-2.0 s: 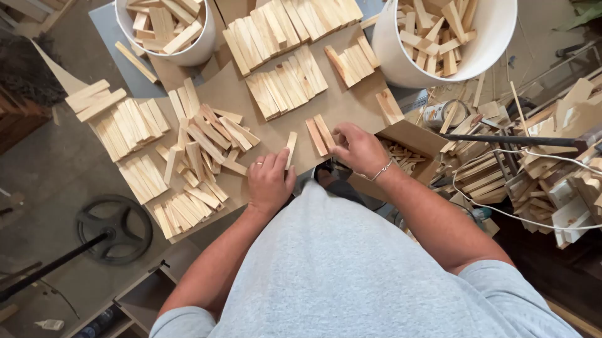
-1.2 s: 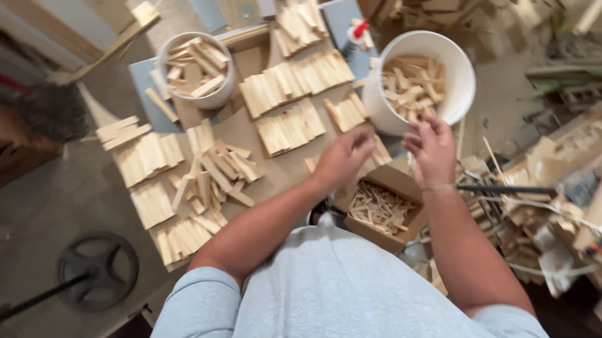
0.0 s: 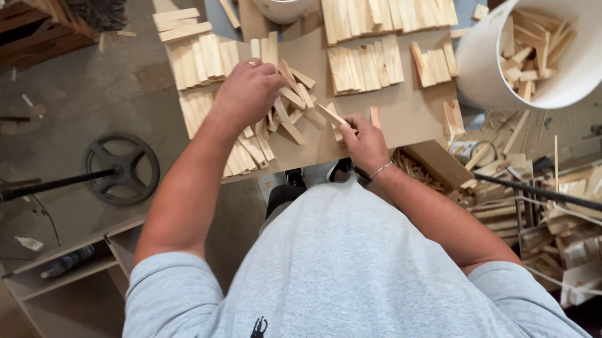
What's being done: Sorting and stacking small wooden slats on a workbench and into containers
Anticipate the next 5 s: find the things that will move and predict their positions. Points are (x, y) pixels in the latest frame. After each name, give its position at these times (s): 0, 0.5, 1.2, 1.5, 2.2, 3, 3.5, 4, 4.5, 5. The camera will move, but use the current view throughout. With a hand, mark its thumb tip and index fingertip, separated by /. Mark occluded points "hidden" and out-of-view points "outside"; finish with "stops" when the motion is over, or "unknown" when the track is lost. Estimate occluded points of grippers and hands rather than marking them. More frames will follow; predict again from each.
pale wooden slat: (331, 115) (394, 117) (384, 124) (387, 123) (399, 115) (387, 119) (383, 121) (383, 120) (381, 120) (378, 118)
pale wooden slat: (290, 79) (359, 132) (373, 117) (375, 116) (366, 116) (368, 114) (364, 110) (370, 114) (366, 112) (365, 115)
pale wooden slat: (335, 123) (330, 120) (323, 117) stops
left hand: (283, 90)/(286, 89) (358, 131)/(346, 133) (381, 145)/(378, 124) (382, 144)/(381, 125) (362, 138)/(356, 138) (373, 145)/(361, 131) (362, 137)/(358, 130) (371, 141)/(363, 134) (366, 145)/(370, 126) (373, 140)/(370, 133)
right hand: (343, 125)/(340, 128) (398, 130)/(400, 130) (386, 140)/(387, 134) (389, 146)/(392, 121) (406, 125)/(409, 122) (389, 140)/(392, 132) (385, 144)/(389, 137) (382, 145)/(386, 136) (380, 144)/(385, 136) (378, 144)/(381, 134)

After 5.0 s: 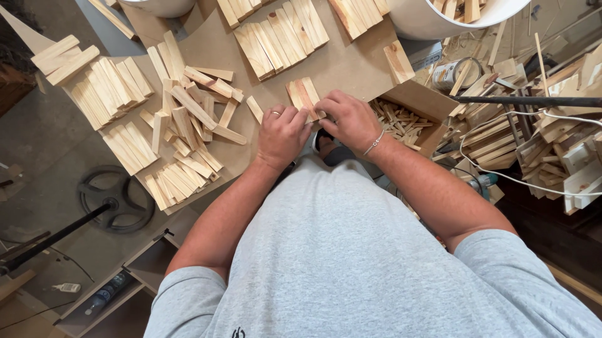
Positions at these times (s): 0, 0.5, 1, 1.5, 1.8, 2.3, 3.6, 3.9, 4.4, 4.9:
pale wooden slat: (294, 96) (281, 104) (294, 92) hidden hidden hidden hidden hidden hidden hidden
pale wooden slat: hidden hidden hidden hidden hidden (156, 132) (294, 116) (292, 104) stops
left hand: (312, 121)/(306, 114) (301, 128)/(291, 123) (301, 119)/(288, 100) (351, 163)/(345, 149) (195, 152)/(192, 153) (160, 136)/(150, 129) (309, 138)/(285, 132) (305, 128)/(297, 123) (313, 126)/(306, 117) (311, 127)/(305, 116)
right hand: (320, 122)/(320, 110) (328, 108)/(332, 99) (435, 44)/(431, 51) (285, 127)/(288, 125) (230, 139)/(225, 114) (180, 130)/(147, 116) (322, 108)/(325, 105) (321, 112)/(323, 98) (322, 129)/(320, 109) (321, 125)/(319, 103)

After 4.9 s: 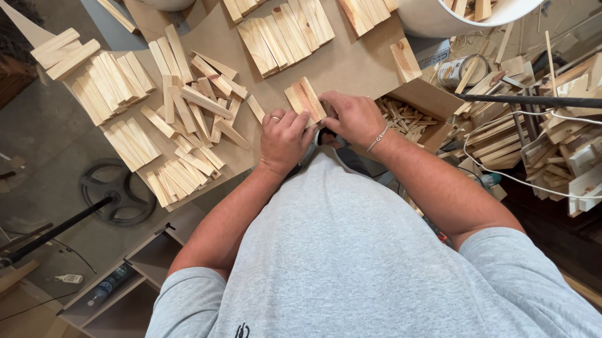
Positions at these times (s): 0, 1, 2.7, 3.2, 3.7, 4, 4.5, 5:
pale wooden slat: (294, 101) (280, 107) hidden hidden hidden hidden hidden hidden
pale wooden slat: hidden hidden (203, 143) (176, 141) (262, 153) (330, 98) (316, 103) (312, 104)
tan wooden slat: hidden hidden (189, 119) (189, 119) (189, 119) (208, 117) (230, 113) (278, 125)
left hand: (314, 126)/(307, 114) (303, 129)/(293, 123) (209, 147)/(197, 153) (159, 158)/(164, 164) (239, 147)/(246, 158) (195, 117)/(205, 103) (224, 119)/(223, 115) (278, 140)/(280, 133)
right hand: (324, 123)/(322, 101) (327, 107)/(325, 87) unknown

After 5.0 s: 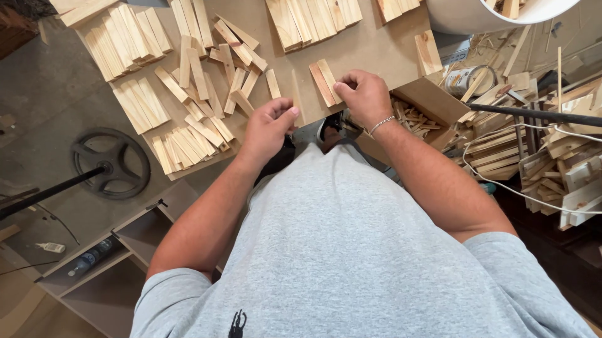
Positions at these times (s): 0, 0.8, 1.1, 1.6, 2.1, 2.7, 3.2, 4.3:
reddish wooden slat: (321, 84) (321, 84) (321, 84) (316, 86) (317, 78) (316, 76) (307, 80) (307, 80)
pale wooden slat: (329, 81) (325, 83) (324, 78) (344, 74) (335, 77) (335, 77) (339, 69) hidden
tan wooden slat: (296, 94) (318, 98) (310, 86) (326, 83) (327, 81) (326, 79) (323, 83) (323, 83)
left hand: (294, 110)/(296, 103) (316, 101)/(321, 96) (312, 100)/(313, 97) (328, 116)/(321, 93) (339, 105)/(323, 98) stops
right hand: (336, 85)/(337, 84) (336, 86)/(334, 85) (326, 96)/(330, 89) (349, 91)/(352, 86) (343, 93)/(344, 91) (339, 97)/(346, 88) (348, 84)/(348, 71) (321, 16)/(322, 17)

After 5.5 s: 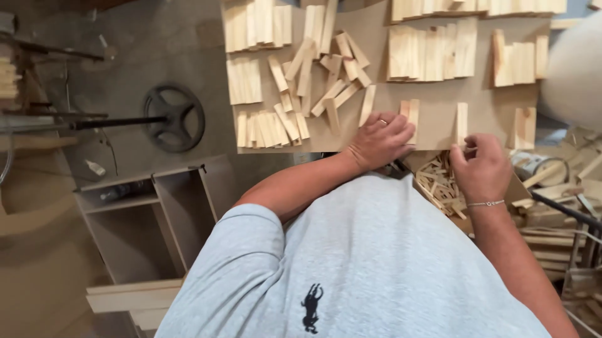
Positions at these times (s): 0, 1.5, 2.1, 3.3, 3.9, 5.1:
pale wooden slat: (462, 124) outside outside (496, 73) (392, 108) (482, 88)
left hand: (419, 145)/(413, 129) (372, 144)/(364, 143) (372, 142)/(364, 143) (367, 146)/(360, 143) (392, 137)/(398, 120) (478, 115)/(485, 97)
right hand: (457, 146)/(469, 142) outside outside (505, 96)/(509, 91) (401, 136)/(404, 138) (491, 109)/(498, 110)

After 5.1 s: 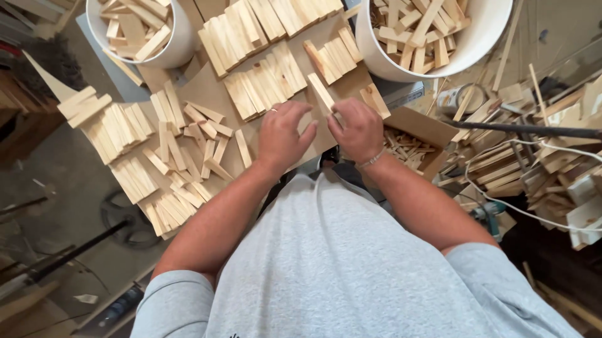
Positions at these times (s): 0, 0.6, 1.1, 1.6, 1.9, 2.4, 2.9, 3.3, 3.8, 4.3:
reddish wooden slat: (281, 151) (281, 151) (281, 151) (281, 151) (281, 151) (281, 151) (281, 151) (281, 151) (275, 141) (270, 141)
pale wooden slat: (322, 93) (319, 80) (311, 59) (313, 65) stops
tan wooden slat: hidden hidden hidden hidden (172, 128) (173, 131) (245, 139) (293, 141) (290, 140) (302, 132)
left hand: (316, 124)/(312, 109) (329, 97)/(321, 67) (330, 88)/(320, 70) (279, 92)/(264, 75) (114, 154)/(113, 152) (147, 186)/(147, 187) (183, 193)/(181, 193) (279, 181)/(267, 163) (293, 166)/(280, 154) (291, 167)/(279, 153)
right hand: (328, 112)/(333, 110) (339, 104)/(346, 101) (323, 143)/(331, 144) (318, 152)/(326, 112) (293, 152)/(291, 116) (207, 143)/(200, 134) (261, 127)/(267, 125) (297, 130)/(298, 124) (296, 156)/(296, 140) (308, 148)/(312, 141)

